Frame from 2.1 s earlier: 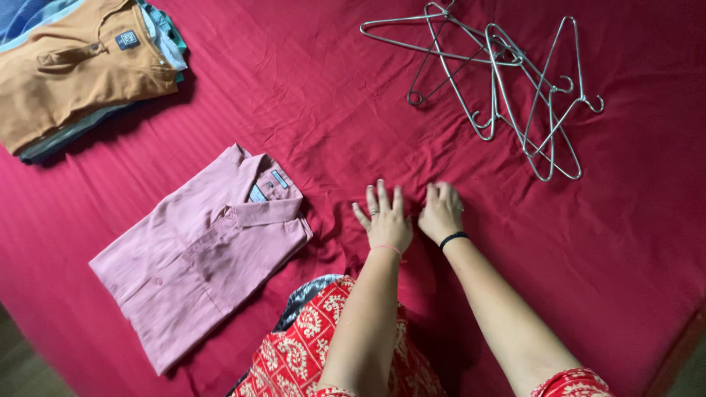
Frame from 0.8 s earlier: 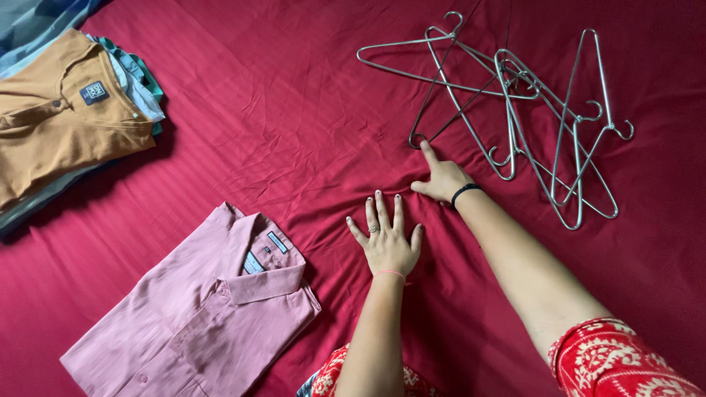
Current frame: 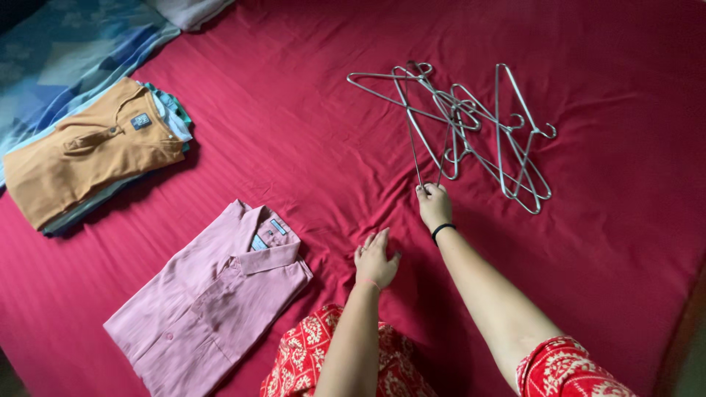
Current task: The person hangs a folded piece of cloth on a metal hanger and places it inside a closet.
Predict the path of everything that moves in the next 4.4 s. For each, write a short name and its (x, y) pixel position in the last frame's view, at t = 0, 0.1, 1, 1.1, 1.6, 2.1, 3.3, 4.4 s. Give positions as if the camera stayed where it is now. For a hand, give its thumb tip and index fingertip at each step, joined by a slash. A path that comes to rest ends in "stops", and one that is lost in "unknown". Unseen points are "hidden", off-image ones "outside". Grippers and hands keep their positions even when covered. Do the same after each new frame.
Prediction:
dark thin wire hanger: (430, 138) (434, 140) (438, 191) (437, 195) (432, 204) (427, 215) (420, 235) (415, 237)
tangled bunch of silver hangers: (458, 121) (461, 124) (467, 132) (466, 134) (459, 141) (460, 145) (463, 150) (463, 150)
left hand: (400, 256)/(386, 229) (410, 258)/(399, 232) (440, 247)/(437, 235) (434, 252)/(434, 242) (425, 275)/(423, 256) (426, 295)/(409, 257) (428, 290)/(435, 261) (429, 284)/(430, 268)
right hand: (417, 188)/(423, 191) (425, 189)/(428, 190) (446, 265)/(454, 247) (453, 267)/(459, 254) (436, 250)/(442, 238) (436, 258)/(442, 240) (455, 235)/(464, 234) (459, 237)/(458, 234)

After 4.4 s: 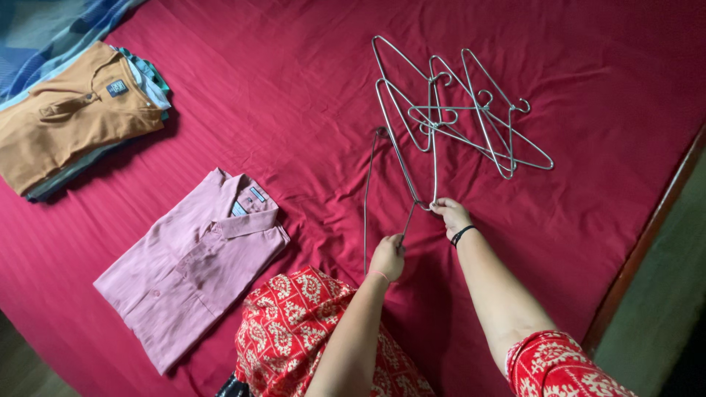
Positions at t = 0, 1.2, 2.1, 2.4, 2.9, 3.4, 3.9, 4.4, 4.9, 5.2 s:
dark thin wire hanger: (389, 206) (382, 224) (365, 239) (367, 237) (353, 223) (346, 208) (347, 210) (355, 210) (306, 243) (261, 286)
tangled bunch of silver hangers: (439, 124) (445, 145) (439, 153) (438, 150) (440, 130) (454, 116) stops
left hand: (401, 249)/(402, 235) (392, 262)/(395, 255) (360, 279)/(369, 267) (365, 274)/(372, 266) (359, 266)/(365, 253) (355, 255)/(360, 243) (355, 253)/(361, 240) (359, 260)/(362, 250) (317, 303)/(315, 290) (276, 351)/(273, 336)
right hand: (432, 207)/(431, 204) (438, 233)/(440, 233) (436, 242)/(436, 239) (436, 233)/(437, 230) (430, 203)/(431, 203) (442, 174)/(442, 173) (424, 182)/(426, 175) (411, 217)/(419, 204) (374, 227)/(377, 215) (326, 251)/(325, 249)

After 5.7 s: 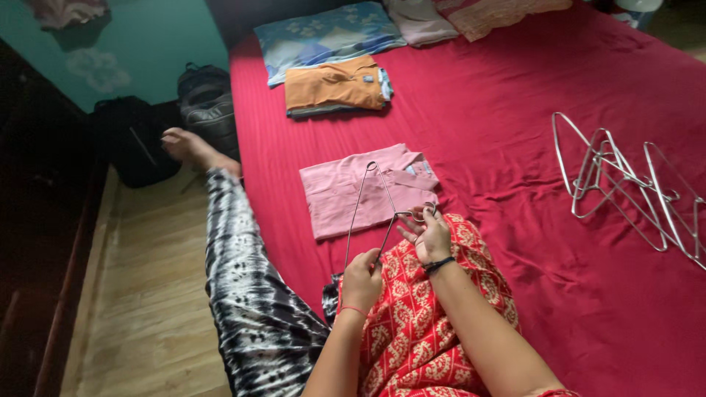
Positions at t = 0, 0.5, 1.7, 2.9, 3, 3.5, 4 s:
dark thin wire hanger: (373, 217) (343, 210) (314, 198) (327, 211) (329, 211) (344, 207) (363, 199)
left hand: (380, 262)/(378, 250) (358, 246)/(356, 236) (331, 232)/(331, 224) (325, 232)/(312, 215) (325, 232)/(316, 215) stops
right hand: (425, 213)/(419, 209) (392, 196)/(386, 197) (336, 209)/(337, 199) (344, 211)/(339, 210) (345, 210)/(340, 208) (355, 206)/(351, 204) (373, 198)/(370, 195)

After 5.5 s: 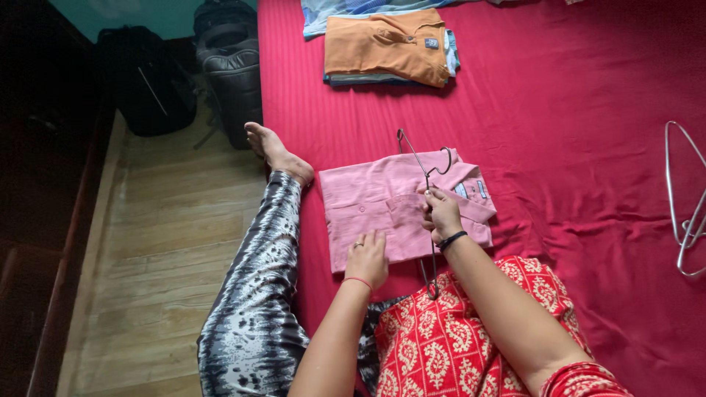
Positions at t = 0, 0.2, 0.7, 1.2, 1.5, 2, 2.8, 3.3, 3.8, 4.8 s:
dark thin wire hanger: (421, 204) (421, 202) (410, 203) (412, 200) (413, 199) (419, 204) (424, 232) (416, 227) (417, 217) (361, 199)
folded pink collared shirt: (403, 210) (403, 210) (400, 209) (403, 207) (402, 207) (403, 210) (396, 232) (391, 230) (392, 239) (409, 222)
left hand: (382, 259)/(381, 231) (389, 260)/(387, 232) (395, 264)/(387, 232) (395, 264)/(387, 234) (396, 265)/(388, 235) (402, 265)/(393, 230) (409, 274)/(408, 237) (393, 282)/(385, 242) (400, 295)/(394, 256) (381, 242)/(390, 234)
right hand: (427, 192)/(421, 192) (427, 191)/(420, 190) (414, 197)/(407, 196) (417, 195)/(410, 193) (417, 195)/(411, 193) (424, 200)/(416, 198) (431, 225)/(420, 221) (422, 220)/(410, 216) (424, 212)/(413, 207) (358, 206)/(351, 201)

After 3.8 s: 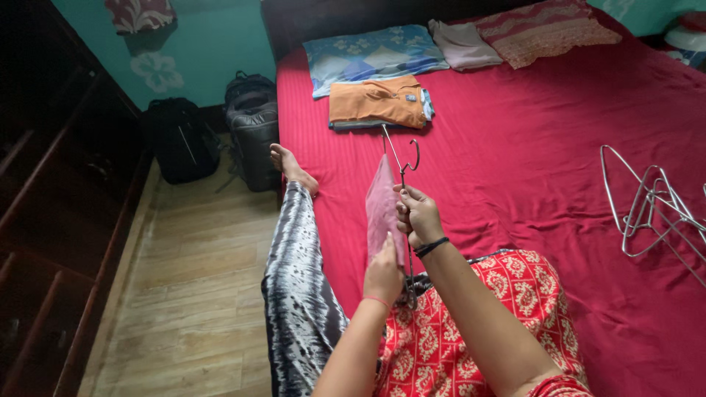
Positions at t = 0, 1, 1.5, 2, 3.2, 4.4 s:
dark thin wire hanger: (400, 201) (360, 204) (339, 221) (335, 230) stops
folded pink collared shirt: (383, 215) (398, 217) (387, 224) (388, 226) (387, 225) (389, 219)
left hand: (392, 264)/(386, 233) (377, 237)/(385, 232) (346, 253)/(354, 250) (331, 256)/(331, 254) (408, 271)/(394, 240) (398, 212)/(388, 201)
right hand: (404, 191)/(396, 189) (358, 207)/(352, 205) (335, 232)/(330, 225) (342, 246)/(339, 239) (415, 253)/(416, 252) (437, 202)/(408, 199)

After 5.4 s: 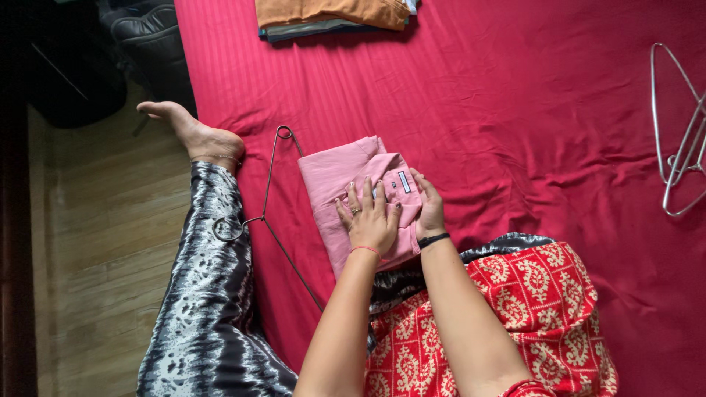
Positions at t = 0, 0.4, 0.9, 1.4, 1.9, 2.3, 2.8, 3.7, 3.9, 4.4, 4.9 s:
left hand: (398, 206)/(379, 183) (398, 209)/(379, 183) (387, 214)/(383, 186) (359, 268)/(343, 234) (373, 298)/(375, 263) (355, 255)/(353, 238) (345, 211)/(339, 197) (347, 203)/(336, 179) (346, 204)/(335, 180) (348, 217)/(328, 191) (351, 262)/(334, 221)
right hand: (423, 178)/(407, 170) (415, 183)/(415, 172) (386, 197)/(388, 184) (385, 212)/(391, 185) (409, 271)/(402, 248) (380, 241)/(379, 228) (354, 208)/(348, 185) (347, 179)/(360, 152) (349, 177)/(364, 150) (371, 180)/(397, 151) (364, 237)/(369, 207)

